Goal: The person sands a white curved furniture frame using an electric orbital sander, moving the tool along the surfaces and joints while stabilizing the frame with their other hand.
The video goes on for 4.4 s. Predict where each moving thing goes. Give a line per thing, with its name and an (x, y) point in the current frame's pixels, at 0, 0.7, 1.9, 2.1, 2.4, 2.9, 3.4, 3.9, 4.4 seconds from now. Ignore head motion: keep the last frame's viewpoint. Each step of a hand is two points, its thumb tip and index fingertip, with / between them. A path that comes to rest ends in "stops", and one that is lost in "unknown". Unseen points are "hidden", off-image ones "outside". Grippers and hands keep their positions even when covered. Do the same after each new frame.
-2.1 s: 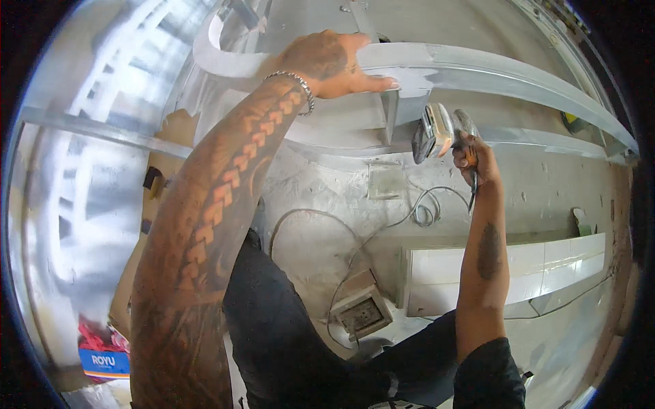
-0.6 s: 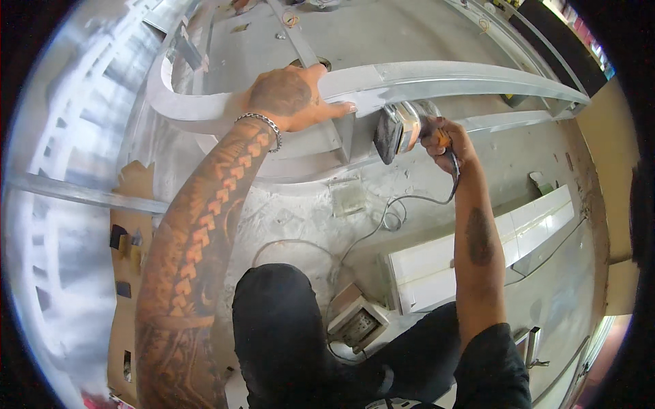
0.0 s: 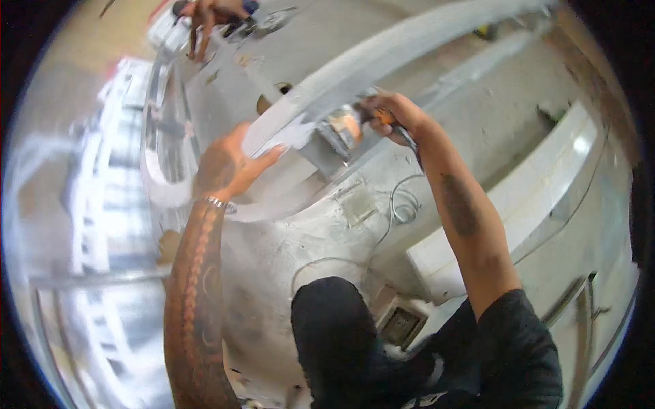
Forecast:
left hand: (281, 149)/(257, 130) (247, 144)/(233, 130) (265, 149)/(249, 134) stops
right hand: (368, 99)/(364, 105) (354, 105)/(351, 112) (354, 97)/(360, 106) (353, 97)/(359, 107) (353, 95)/(359, 107) (359, 99)/(361, 109) (359, 101)/(357, 109) (354, 96)/(358, 105) (352, 102)/(360, 111)

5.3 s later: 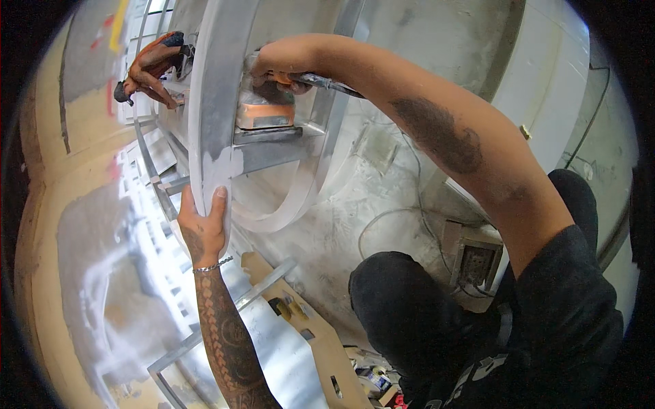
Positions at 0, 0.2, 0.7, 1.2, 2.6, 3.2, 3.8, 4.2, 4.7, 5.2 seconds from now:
orange and grey electric sander: (265, 105) (265, 105) (281, 109) (253, 106) (280, 218) (303, 170) (295, 172) (293, 171) (284, 167) (293, 168)
left hand: (221, 185)/(205, 179) (221, 186)/(206, 180) (206, 191)/(195, 186) (199, 191)/(192, 186) (209, 168)/(190, 156) (189, 171)/(184, 163) (183, 178)/(181, 170) (184, 179)/(183, 170) (185, 177)/(181, 169) (193, 174)/(186, 167)
right hand: (256, 84)/(268, 83) (254, 83)/(267, 85) (270, 86)/(282, 87) (229, 73)/(229, 86) (305, 232)/(270, 212) (281, 208)/(267, 190) (259, 199)/(259, 185) (260, 197)/(256, 184) (251, 192)/(248, 180) (260, 197)/(254, 182)

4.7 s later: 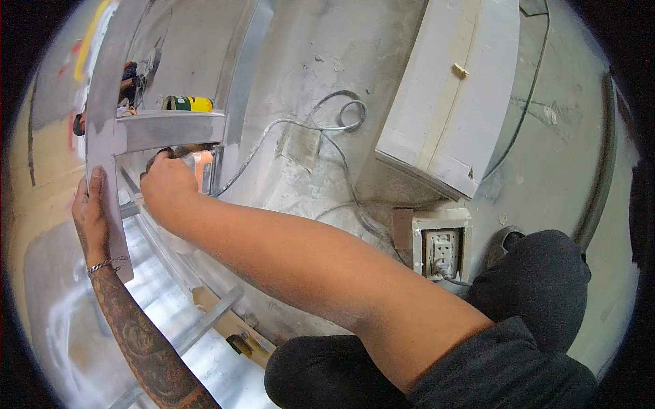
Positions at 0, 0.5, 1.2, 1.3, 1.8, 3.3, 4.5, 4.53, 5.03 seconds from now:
orange and grey electric sander: (195, 164) (202, 161) (190, 184) (191, 183) (189, 190) (205, 183) (206, 178) stops
left hand: (94, 168)/(98, 167) (98, 161)/(100, 163) (105, 160)/(104, 157) (105, 156)/(107, 157) (107, 152)/(105, 154) (104, 160)/(105, 164) stops
right hand: (160, 191)/(160, 179) (167, 194)/(163, 179) (178, 219)/(161, 204) (182, 218)/(162, 203) (182, 221)/(159, 204) (176, 210)/(164, 186) (175, 206)/(166, 181) stops

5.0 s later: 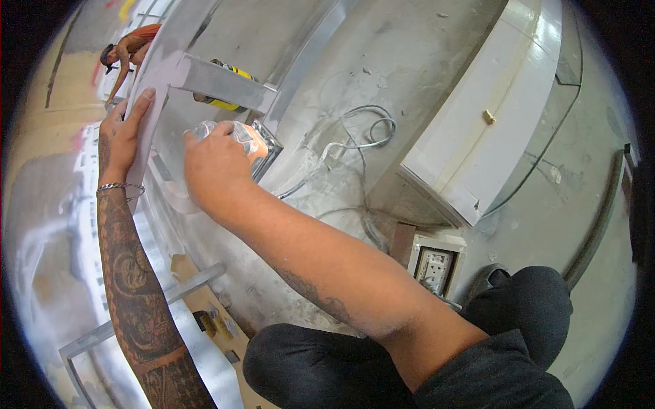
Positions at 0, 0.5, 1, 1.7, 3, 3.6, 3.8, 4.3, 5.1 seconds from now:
orange and grey electric sander: (244, 142) (241, 145) (240, 139) (242, 129) (243, 140) (238, 123) (220, 134) (212, 167) (206, 175)
left hand: (147, 90)/(144, 99) (146, 90)/(140, 98) (146, 93)/(139, 99) (146, 92)/(140, 99) (145, 93)/(139, 102) (155, 91)/(145, 97) (155, 91)/(146, 96) (152, 96)/(139, 88) (171, 81)/(153, 81)
right hand: (204, 166)/(200, 136) (203, 166)/(199, 139) (199, 159)/(197, 133) (204, 149)/(198, 129) (209, 168)/(193, 143) (214, 150)/(209, 137) (215, 153)/(190, 130) (201, 195)/(181, 171) (214, 184)/(190, 153)

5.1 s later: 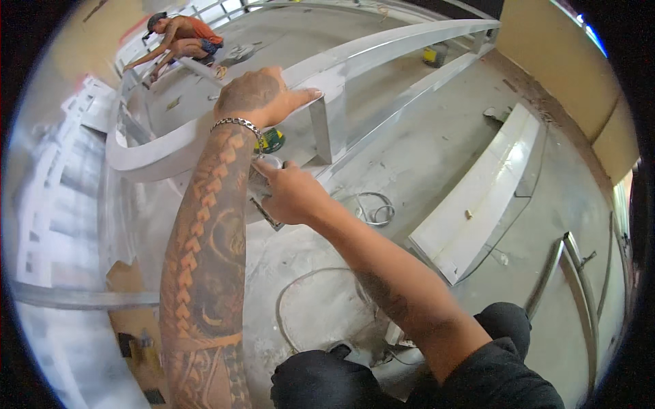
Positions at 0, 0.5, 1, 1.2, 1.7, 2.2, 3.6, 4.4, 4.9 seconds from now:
orange and grey electric sander: (265, 186) (344, 197) (403, 22) (347, 21) (331, 25) (328, 22) (338, 21) (329, 22) (324, 24)
left hand: (313, 92)/(274, 76) (318, 94)/(285, 75) (306, 100)/(274, 86) (311, 97)/(277, 83) (312, 100)/(273, 90) (312, 100)/(272, 91) (311, 100)/(276, 91) stops
right hand: (272, 198)/(257, 159) (366, 202)/(360, 155) (418, 6)/outside outside (317, 0)/outside (318, 3)/outside (337, 6)/outside (340, 4)/outside (336, 11)/outside

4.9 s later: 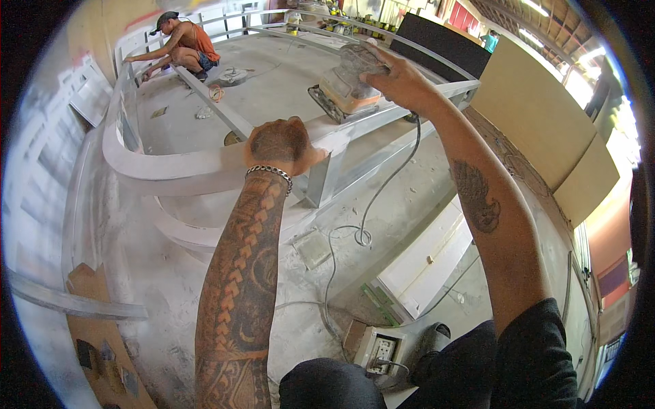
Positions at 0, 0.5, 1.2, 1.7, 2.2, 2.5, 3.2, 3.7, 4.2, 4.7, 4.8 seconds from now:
orange and grey electric sander: (348, 86) (351, 85) (356, 84) (351, 85) (346, 83) (358, 82) (360, 82) (351, 84) (368, 84) (353, 81) (351, 81)
right hand: (363, 78)/(366, 46) (362, 73)/(363, 37) (371, 75)/(373, 41) (368, 78)/(373, 44) (359, 75)/(363, 41) (370, 73)/(374, 40) (370, 73)/(376, 38) (367, 79)/(370, 43) (382, 77)/(386, 43) (365, 75)/(371, 38) (364, 76)/(371, 41)

